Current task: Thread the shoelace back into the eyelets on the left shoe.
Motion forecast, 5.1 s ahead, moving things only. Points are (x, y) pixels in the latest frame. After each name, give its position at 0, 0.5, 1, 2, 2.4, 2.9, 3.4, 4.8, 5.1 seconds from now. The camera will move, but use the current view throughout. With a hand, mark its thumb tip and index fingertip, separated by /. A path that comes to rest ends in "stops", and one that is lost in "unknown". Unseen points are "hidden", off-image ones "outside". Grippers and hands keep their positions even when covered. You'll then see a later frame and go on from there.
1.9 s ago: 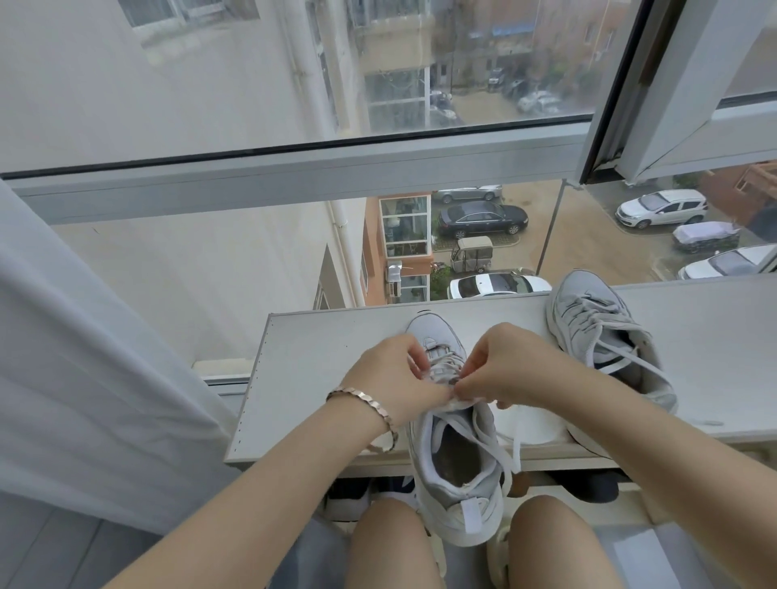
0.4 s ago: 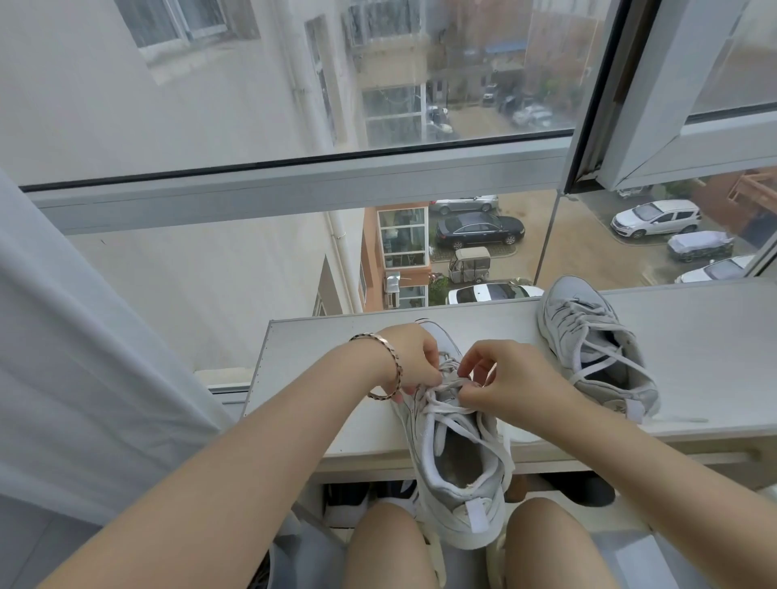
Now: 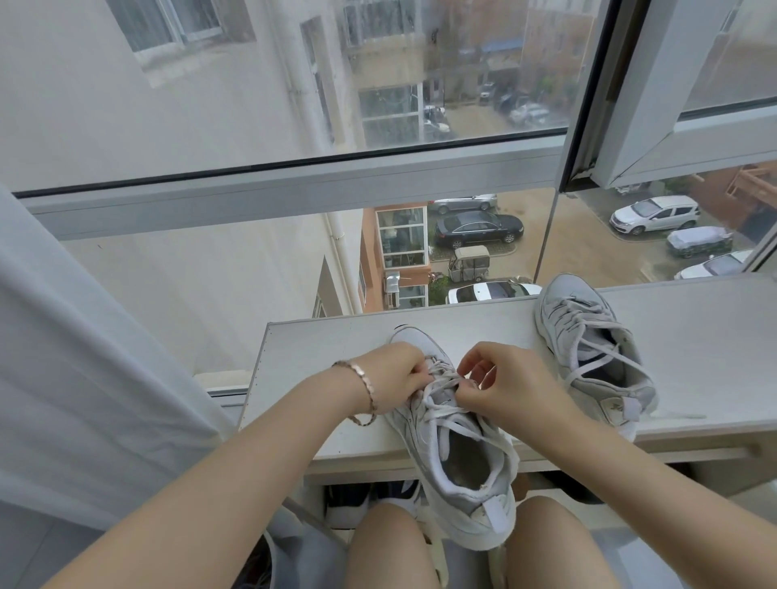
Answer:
white sneaker with laces: (452, 435) (440, 425) (440, 422) (442, 424) (446, 420) (445, 419) (443, 420) (434, 421) (436, 423)
left hand: (429, 367)/(417, 386) (434, 407)/(429, 369) (428, 380)/(431, 384) (417, 382)/(427, 354) (442, 360)/(438, 365) (429, 369)/(435, 374) (440, 373)/(447, 363) (413, 394)/(433, 397) (404, 369)/(426, 400)
right hand: (454, 383)/(456, 379) (444, 396)/(458, 382) (459, 383)/(465, 385) (464, 395)/(464, 376) (466, 398)/(465, 389) (464, 399)/(465, 392) (460, 393)/(469, 381) (446, 403)/(473, 437) (482, 372)/(468, 405)

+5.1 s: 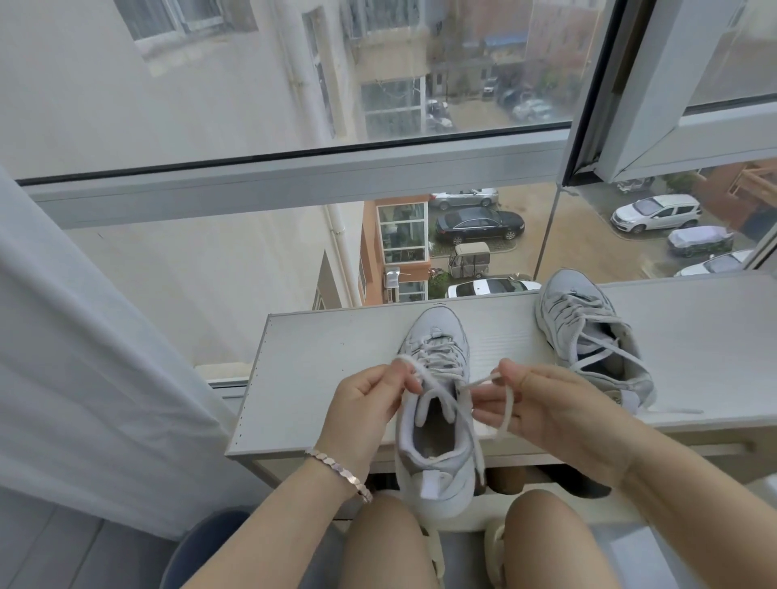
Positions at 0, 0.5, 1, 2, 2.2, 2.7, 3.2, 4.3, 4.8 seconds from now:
white sneaker with laces: (436, 413) (447, 405) (453, 404) (459, 409) (462, 409) (457, 409) stops
left hand: (405, 360)/(426, 391) (422, 218)/(451, 236) (433, 206)/(455, 207) (466, 304)/(490, 316) (470, 297)/(495, 305) (432, 287)/(447, 322) (421, 297)/(448, 324) (423, 355)/(420, 375) (437, 336)/(426, 357)
right hand: (482, 363)/(467, 396) (491, 311)/(471, 305) (443, 301)/(427, 312) (487, 262)/(463, 295) (482, 268)/(476, 307) (457, 340)/(451, 353) (533, 252)/(487, 277) (474, 364)/(480, 388) (440, 330)/(432, 348)

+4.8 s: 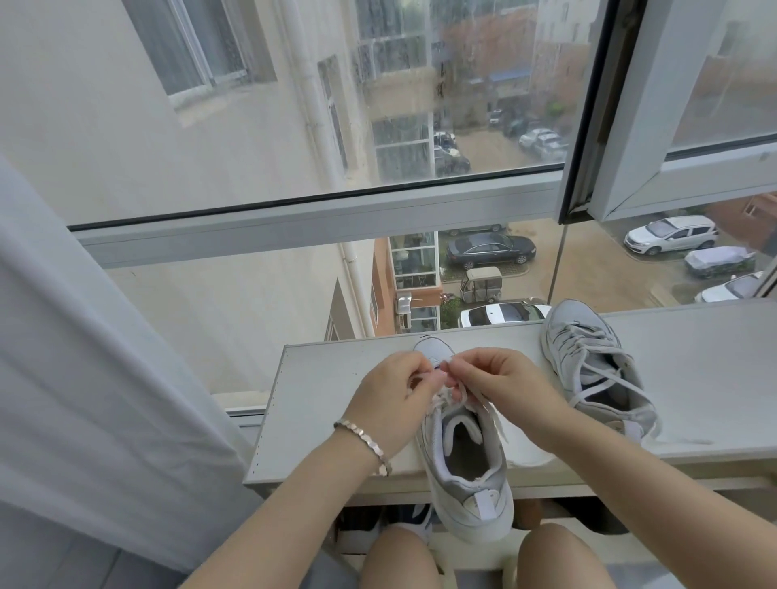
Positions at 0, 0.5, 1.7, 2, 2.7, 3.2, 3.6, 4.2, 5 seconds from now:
left hand: (443, 367)/(432, 386) (447, 345)/(439, 331) (455, 389)/(445, 390) (455, 386)/(447, 391) (417, 376)/(417, 386) (446, 353)/(455, 344) (448, 400)/(449, 405) (458, 399)/(455, 402) (474, 406)/(459, 372)
right hand: (446, 361)/(438, 378) (450, 360)/(446, 390) (464, 405)/(453, 400) (459, 392)/(452, 393) (503, 381)/(485, 382) (455, 417)/(472, 408) (449, 423)/(443, 429) (469, 391)/(466, 387) (524, 421)/(486, 391)

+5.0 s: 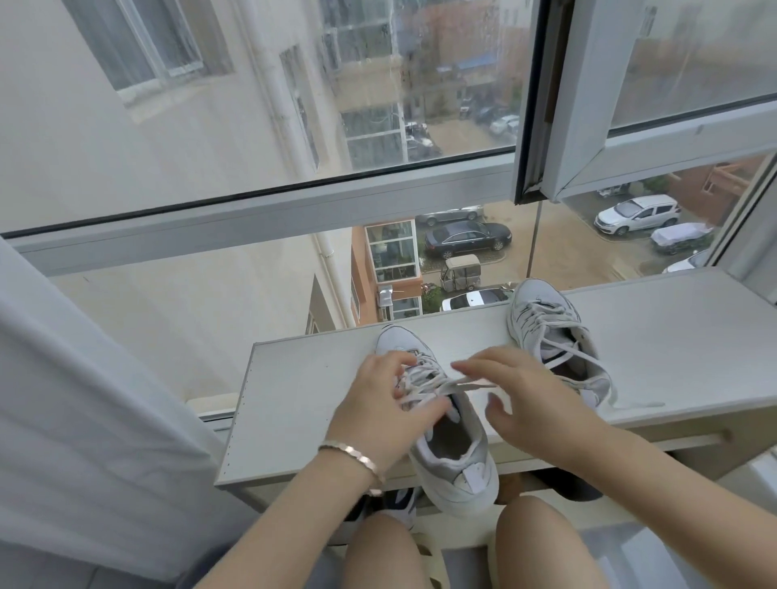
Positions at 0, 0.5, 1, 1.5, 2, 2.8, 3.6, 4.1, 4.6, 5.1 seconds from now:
white sneaker with laces: (438, 415) (409, 410) (356, 389) (345, 373) stops
white sneaker with laces: (560, 346) (552, 360) (467, 398) (478, 410) (481, 416) stops
left hand: (439, 388)/(424, 356) (396, 397)/(384, 372) (348, 352)/(346, 318) (458, 351)/(454, 354) (447, 348)/(449, 365) (434, 344)/(440, 351) (477, 344)/(477, 347) (455, 345)/(461, 346) (475, 357)/(476, 364) (477, 360)/(476, 363)
right hand: (489, 399)/(451, 373) (581, 370)/(577, 368) (496, 398)/(483, 390) (488, 352)/(493, 360) (460, 349)/(466, 361) (475, 356)/(487, 356) (488, 388)/(485, 372) (487, 383)/(491, 383) stops

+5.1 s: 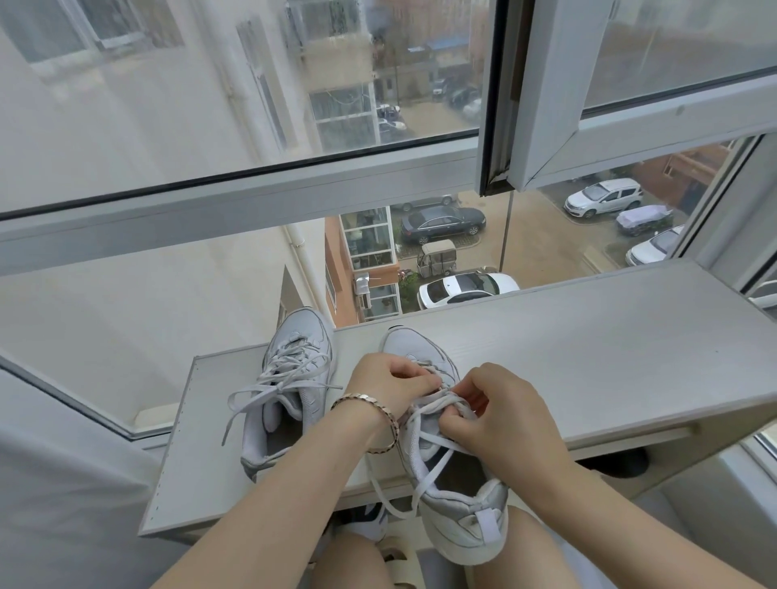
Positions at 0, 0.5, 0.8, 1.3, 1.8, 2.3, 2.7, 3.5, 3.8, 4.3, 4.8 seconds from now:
white sneaker with laces: (446, 443) (445, 443) (447, 443) (440, 444) (432, 446) stops
left hand: (440, 375)/(439, 379) (427, 376)/(433, 385) (427, 370)/(435, 368) (431, 389)/(417, 370) (428, 409)/(403, 374) (430, 421)/(413, 381) (420, 432)/(410, 379) (412, 426)/(402, 382) (421, 434)/(408, 391) stops
right hand: (444, 403)/(454, 404) (445, 403)/(453, 404) (442, 401)/(457, 404) (440, 406)/(451, 405) (393, 387)/(400, 390) (415, 386)/(435, 391) (417, 392)/(431, 406) (406, 398)/(415, 405) (410, 411)/(422, 422) (418, 416)/(416, 420) (401, 399)/(417, 415)

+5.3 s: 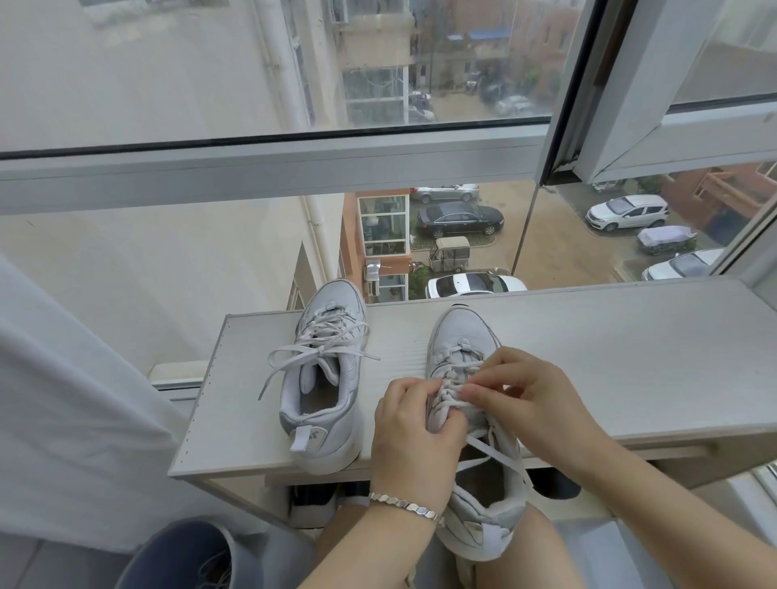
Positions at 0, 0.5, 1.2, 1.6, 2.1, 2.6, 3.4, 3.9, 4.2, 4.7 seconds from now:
white sneaker with laces: (475, 431) (477, 430) (492, 430) (490, 432) (485, 434) (482, 433) (484, 434) (477, 432) stops
left hand: (460, 407)/(448, 372) (458, 408)/(454, 367) (498, 385)/(495, 395) (508, 387)/(513, 391) (484, 370)/(491, 390) (467, 358)/(479, 366) (473, 375)/(481, 377) (469, 446)/(466, 354) (458, 421)/(450, 350) (472, 403)/(478, 377)
right hand: (454, 388)/(458, 398) (472, 398)/(463, 410) (501, 425)/(509, 417) (494, 419)/(503, 415) (489, 417)/(499, 419) (485, 405)/(492, 410) (509, 398)/(500, 374) (489, 399)/(485, 335) (493, 404)/(497, 353) (495, 426)/(499, 391)

